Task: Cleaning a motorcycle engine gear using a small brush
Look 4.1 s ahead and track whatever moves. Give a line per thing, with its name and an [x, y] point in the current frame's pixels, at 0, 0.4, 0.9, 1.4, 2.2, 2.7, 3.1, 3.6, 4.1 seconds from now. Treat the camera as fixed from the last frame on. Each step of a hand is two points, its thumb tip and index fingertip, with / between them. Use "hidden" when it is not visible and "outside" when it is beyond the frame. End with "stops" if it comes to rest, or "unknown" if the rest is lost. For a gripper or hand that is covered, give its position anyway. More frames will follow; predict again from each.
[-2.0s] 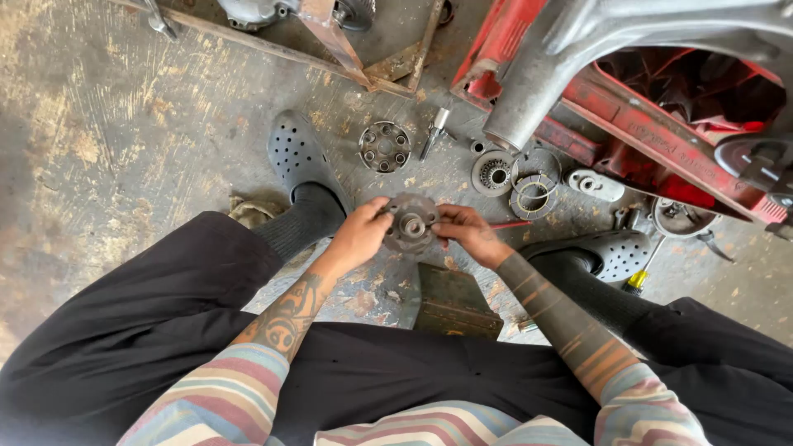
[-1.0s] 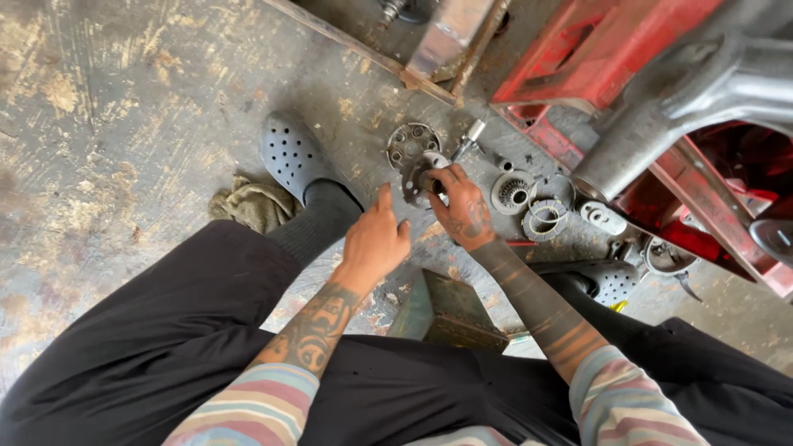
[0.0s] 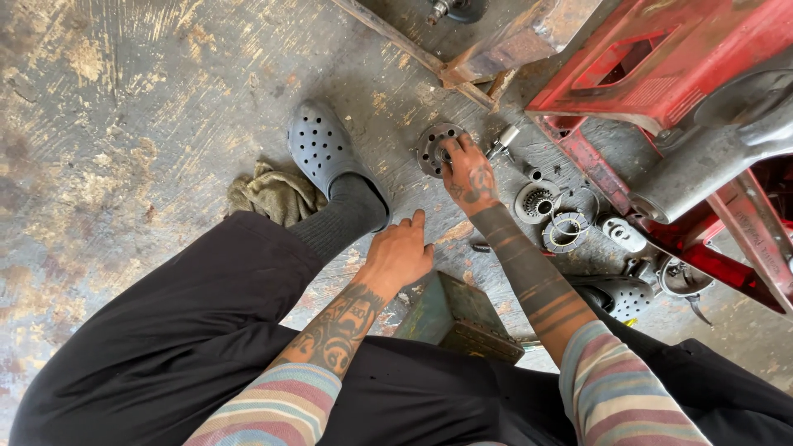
left hand: [429, 249]/[415, 215] [431, 250]/[417, 215] [429, 250]/[416, 215] [428, 250]/[415, 216] [424, 250]/[411, 217] [426, 251]/[412, 218] [423, 250]/[410, 218] [418, 249]/[406, 216] [408, 251]/[397, 222]
right hand: [447, 165]/[442, 146] [445, 165]/[442, 145] [444, 166]/[441, 147] [445, 165]/[440, 146] [444, 165]/[436, 148] [444, 164]/[437, 148] [441, 160]/[434, 149] [431, 159]/[429, 154] [436, 162]/[428, 155]

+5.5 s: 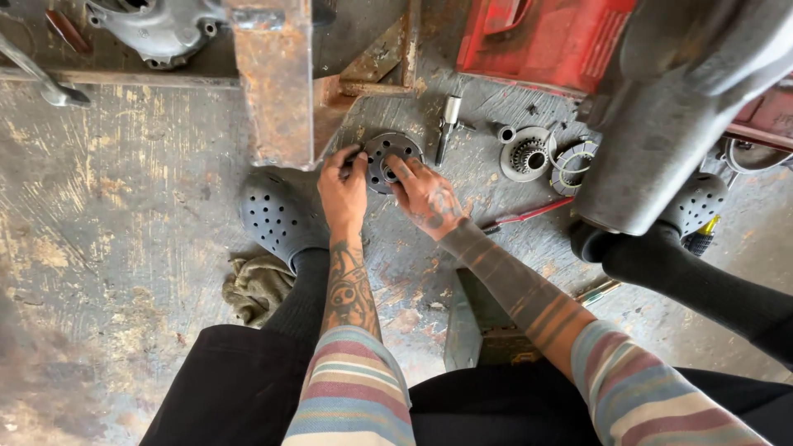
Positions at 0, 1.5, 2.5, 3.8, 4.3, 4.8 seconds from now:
dark round clutch plate with holes: [390, 162] [386, 155] [357, 148] stops
left hand: [365, 156]/[359, 147] [363, 153]/[356, 144] [360, 172]/[321, 148] [408, 215]/[372, 190] [461, 223]/[441, 192] [419, 231]/[394, 210]
right hand: [393, 186]/[388, 159] [362, 152]/[390, 155] [592, 162]/[599, 149] [550, 150]/[569, 138] [548, 157]/[570, 145] [549, 161]/[567, 153]

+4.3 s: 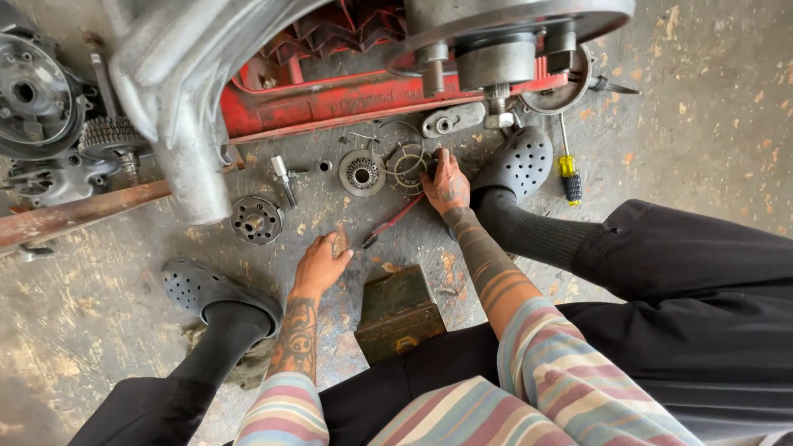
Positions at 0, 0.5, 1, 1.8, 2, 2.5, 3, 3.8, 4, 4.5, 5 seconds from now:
metal gear with wide silver disc: [362, 173] [362, 173] [362, 173] [347, 186] [343, 188] [355, 197] [331, 208] [306, 229] [309, 221] [282, 224] [283, 233]
left hand: [351, 253]/[336, 235] [323, 271]/[309, 261] [318, 275]/[305, 265] [304, 270]/[292, 263] [300, 270]/[289, 263] [325, 236]/[320, 231] [323, 235]/[310, 220] [329, 228]/[294, 202] [345, 234]/[310, 203] [295, 224]/[308, 222] [294, 238]/[288, 225]
right hand: [422, 174]/[436, 158] [422, 177]/[437, 165] [374, 192]/[375, 156] [366, 199]/[358, 172] [357, 200]/[356, 173] [357, 187]/[364, 182] [351, 178]/[354, 192] [315, 220]/[312, 210] [327, 214]/[326, 206] [299, 215]/[301, 224] [389, 226]/[380, 212]

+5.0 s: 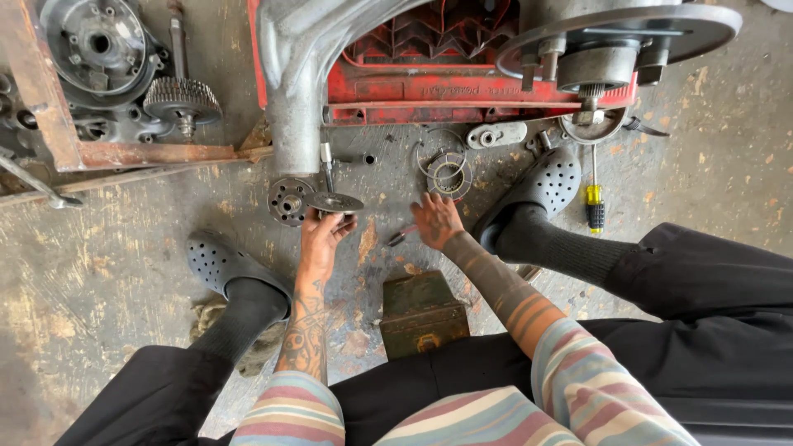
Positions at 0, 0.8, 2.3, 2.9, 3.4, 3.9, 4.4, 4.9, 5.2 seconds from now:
metal gear with wide silver disc: [336, 204] [332, 229] [362, 290] [342, 307] [321, 305] [324, 317] [329, 294] [299, 290] [265, 317]
small red-handled brush: [408, 232] [431, 229] hidden hidden hidden hidden hidden hidden hidden
left hand: [339, 212]/[333, 200] [350, 259]/[326, 214] [360, 350]/[322, 229] [368, 356]/[340, 267] [354, 357]/[315, 282] [353, 372]/[313, 282] [360, 345]/[324, 264] [346, 330]/[276, 276] [327, 348]/[251, 297]
right hand: [421, 222]/[414, 208] [441, 215]/[430, 194] [415, 319]/[414, 298] [439, 252]/[438, 226] [407, 314]/[403, 308] [400, 350]/[395, 341] [403, 323]/[404, 324] [426, 292]/[430, 278] [420, 311]/[422, 302]

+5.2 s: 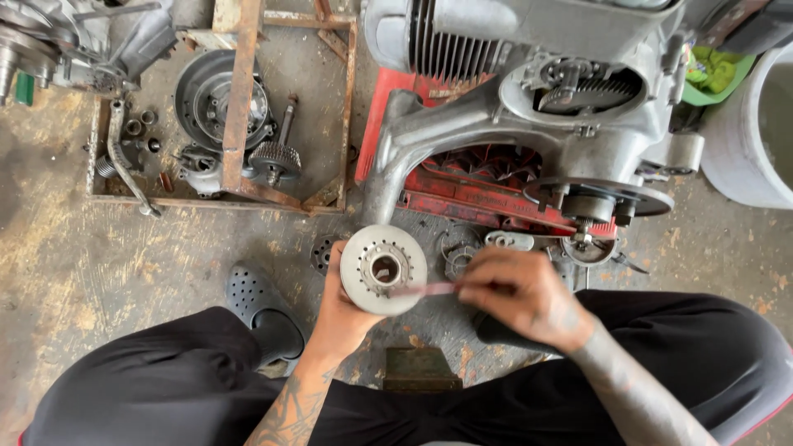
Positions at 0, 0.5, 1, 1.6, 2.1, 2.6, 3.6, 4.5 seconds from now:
metal gear with wide silver disc: [383, 270] [382, 273] [379, 276] [387, 273] [381, 274] [384, 275] [373, 284] [376, 290]
small red-handled brush: [434, 289] [452, 256] [439, 290] [450, 263] [436, 297] [424, 311] [437, 277] [433, 271]
left hand: [406, 302]/[369, 263] [396, 307]/[360, 266] [411, 319]/[384, 259] [382, 312]/[383, 273] [356, 289]/[378, 264] [352, 289]/[374, 269] [341, 257]/[385, 269] [348, 254]/[395, 271]
right hand: [461, 297]/[463, 293] [478, 271]/[479, 265] [464, 298]/[464, 300] [477, 279]/[479, 275] [461, 306]/[464, 305] [452, 317]/[453, 313] [465, 283]/[463, 280] [464, 282]/[463, 275]

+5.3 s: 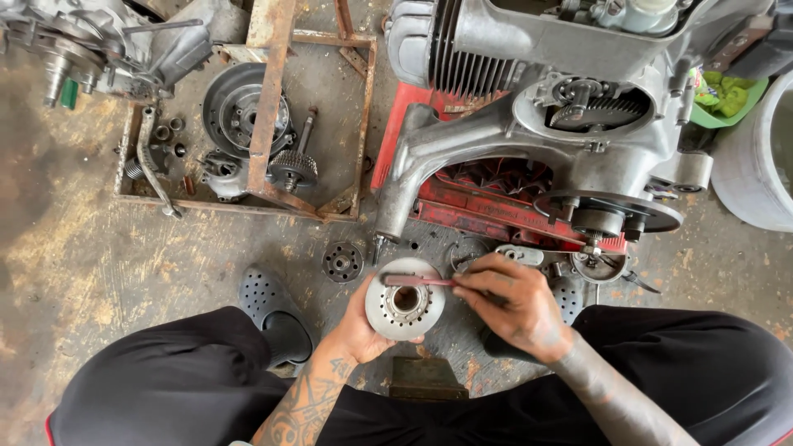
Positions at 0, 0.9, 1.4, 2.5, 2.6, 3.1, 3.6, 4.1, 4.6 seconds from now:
metal gear with wide silver disc: [405, 299] [407, 296] [401, 291] [373, 275] [372, 272] [365, 271] [364, 271] [370, 277] [366, 282]
small red-handled brush: [434, 282] [440, 264] [429, 275] [400, 316] [418, 287] [420, 289] [426, 281] [427, 290] [420, 304]
left hand: [378, 264]/[413, 284] [378, 267]/[405, 281] [375, 259]/[400, 278] [350, 254]/[383, 254] [348, 255]/[379, 257] [344, 246]/[362, 275] [346, 245]/[363, 271] [347, 259]/[374, 261] [360, 256]/[380, 283]
right hand: [460, 292]/[459, 287] [472, 276]/[469, 271] [460, 286]/[458, 281] [429, 317]/[426, 307] [448, 295]/[447, 289] [453, 296]/[448, 294] [455, 291]/[455, 288] [460, 300]/[458, 297] [457, 307]/[451, 304]

